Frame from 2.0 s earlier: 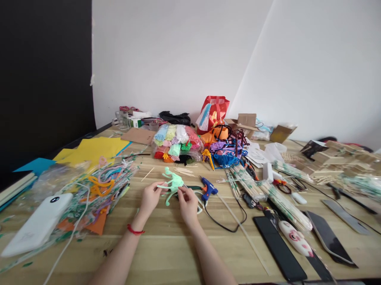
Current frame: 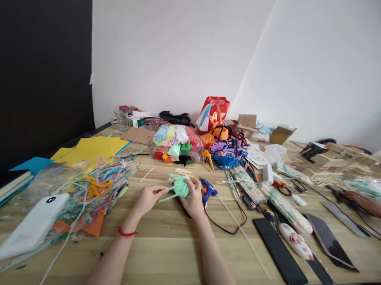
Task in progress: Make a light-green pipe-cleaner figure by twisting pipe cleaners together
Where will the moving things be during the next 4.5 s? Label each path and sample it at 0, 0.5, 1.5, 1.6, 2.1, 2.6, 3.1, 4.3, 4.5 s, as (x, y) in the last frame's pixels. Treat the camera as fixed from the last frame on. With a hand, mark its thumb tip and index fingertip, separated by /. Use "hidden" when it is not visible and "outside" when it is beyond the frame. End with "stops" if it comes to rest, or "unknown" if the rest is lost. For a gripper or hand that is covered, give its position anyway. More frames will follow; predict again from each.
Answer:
left hand: (168, 191)/(170, 190) (167, 190)/(169, 188) (165, 190)/(170, 183) (166, 191)/(170, 185) (164, 192)/(169, 186) (164, 189)/(167, 187) (165, 186)/(167, 182) (162, 193)/(166, 190) (158, 189)/(166, 182)
right hand: (184, 195)/(184, 179) (184, 196)/(183, 180) (177, 200)/(180, 182) (177, 201)/(180, 182) (176, 201)/(180, 183) (178, 198)/(182, 182) (181, 194)/(188, 179) (179, 192)/(188, 180) (178, 193)/(188, 180)

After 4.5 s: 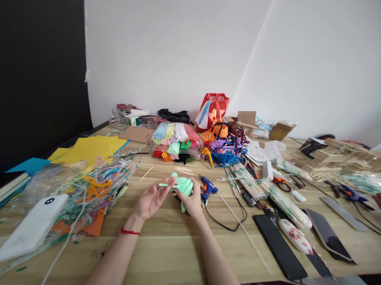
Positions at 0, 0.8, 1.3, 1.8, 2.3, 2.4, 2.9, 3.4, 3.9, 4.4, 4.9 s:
light-green pipe-cleaner figure: (184, 187) (189, 183) stops
left hand: (157, 189)/(166, 181) (173, 195)/(175, 197) (177, 198)/(177, 200) (177, 199)/(177, 198) (177, 199)/(178, 197) (177, 198)/(178, 196) (176, 194)/(177, 193) (177, 196)/(177, 201) (178, 200)/(177, 205) (175, 201)/(172, 202) (173, 194)/(174, 196)
right hand: (178, 192)/(188, 179) (189, 191)/(190, 180) (191, 193)/(186, 187) (191, 192)/(189, 182) (193, 190)/(194, 180) (193, 190)/(196, 179) (193, 190)/(197, 179) (192, 190)/(196, 179) (192, 190)/(197, 179) (190, 189)/(199, 180) (189, 190)/(197, 179)

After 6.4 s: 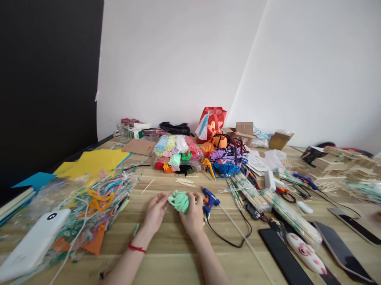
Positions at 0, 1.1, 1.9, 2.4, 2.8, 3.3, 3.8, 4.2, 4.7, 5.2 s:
light-green pipe-cleaner figure: (181, 202) (191, 197) (188, 198) (184, 199) (185, 200) (186, 199) (184, 200) (175, 207) (183, 201) (177, 200)
left hand: (168, 198)/(165, 196) (177, 204)/(177, 201) (181, 213)/(178, 218) (171, 203)/(170, 201) (171, 203)/(172, 199) (173, 204)/(174, 200) (179, 210)/(176, 209) (174, 222)/(167, 220) (176, 213)/(172, 213) unknown
right hand: (184, 210)/(187, 194) (185, 202)/(197, 191) (188, 205)/(194, 191) (184, 206)/(190, 193) (186, 206)/(191, 192) (185, 205)/(193, 192) (186, 208)/(189, 193) (180, 215)/(178, 199) (184, 208)/(188, 194) (177, 210)/(185, 196)

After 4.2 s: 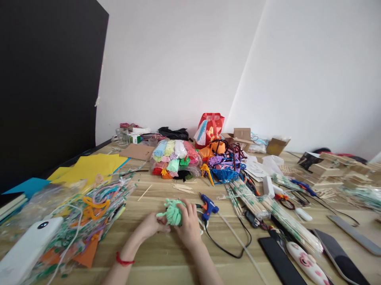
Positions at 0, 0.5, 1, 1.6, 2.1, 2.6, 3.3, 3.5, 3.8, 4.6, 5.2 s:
light-green pipe-cleaner figure: (173, 214) (181, 207) (176, 206) (174, 211) (177, 209) (177, 208) (178, 209) (178, 209) (176, 210) (178, 207) (176, 210)
left hand: (172, 230)/(164, 228) (174, 220)/(170, 220) unknown
right hand: (179, 222)/(176, 205) (182, 214)/(187, 200) (176, 217)/(183, 202) (179, 222)/(177, 202) (180, 220)/(181, 200) (179, 219)/(183, 200) (177, 218)/(182, 201) (175, 219)/(181, 202) (174, 220)/(180, 202) (177, 218)/(183, 200) (178, 221)/(180, 201)

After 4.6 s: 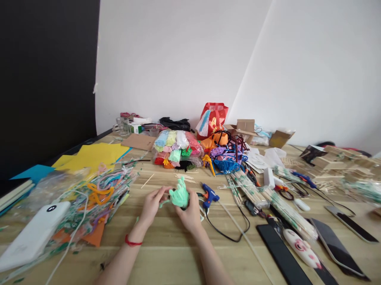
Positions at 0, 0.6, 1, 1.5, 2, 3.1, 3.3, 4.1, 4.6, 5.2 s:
light-green pipe-cleaner figure: (180, 196) (178, 198) (178, 198) (179, 198) (179, 196) (187, 192) (185, 193) (178, 194) (183, 195) (181, 199)
left hand: (167, 190)/(170, 190) (171, 195)/(168, 201) (171, 194)/(165, 204) (171, 195)/(168, 204) (166, 190)/(169, 202) (171, 200)/(174, 194) (167, 194)/(169, 191) (159, 189)/(157, 187) (163, 193)/(164, 188) (163, 192)/(163, 194)
right hand: (178, 206)/(184, 190) (180, 208)/(182, 190) (180, 208)/(181, 190) (181, 207)/(183, 188) (181, 206)/(184, 188) (184, 196)/(189, 187) (182, 197)/(187, 190) (189, 199)/(185, 190) stops

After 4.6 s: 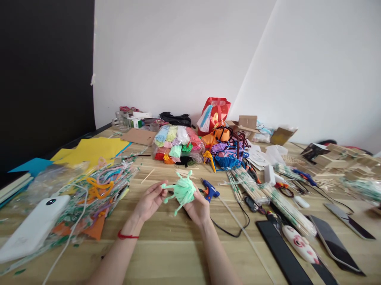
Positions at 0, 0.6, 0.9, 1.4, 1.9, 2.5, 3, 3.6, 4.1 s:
light-green pipe-cleaner figure: (183, 191) (182, 194) (181, 194) (183, 193) (183, 194) (183, 194) (182, 195) (191, 193) (191, 193)
left hand: (164, 188)/(165, 183) (163, 187)/(164, 190) (164, 187)/(166, 183) (167, 190)/(167, 190) (166, 191)/(169, 191) (167, 191)/(167, 193) (168, 187)/(169, 190) (176, 194)/(179, 194) (176, 194)/(178, 195)
right hand: (194, 192)/(188, 182) (192, 193)/(187, 184) (192, 193)/(187, 184) (193, 193)/(191, 183) (193, 193)/(191, 183) (192, 193)/(190, 183) (192, 193)/(190, 183) (200, 189)/(198, 182) (200, 189)/(198, 183)

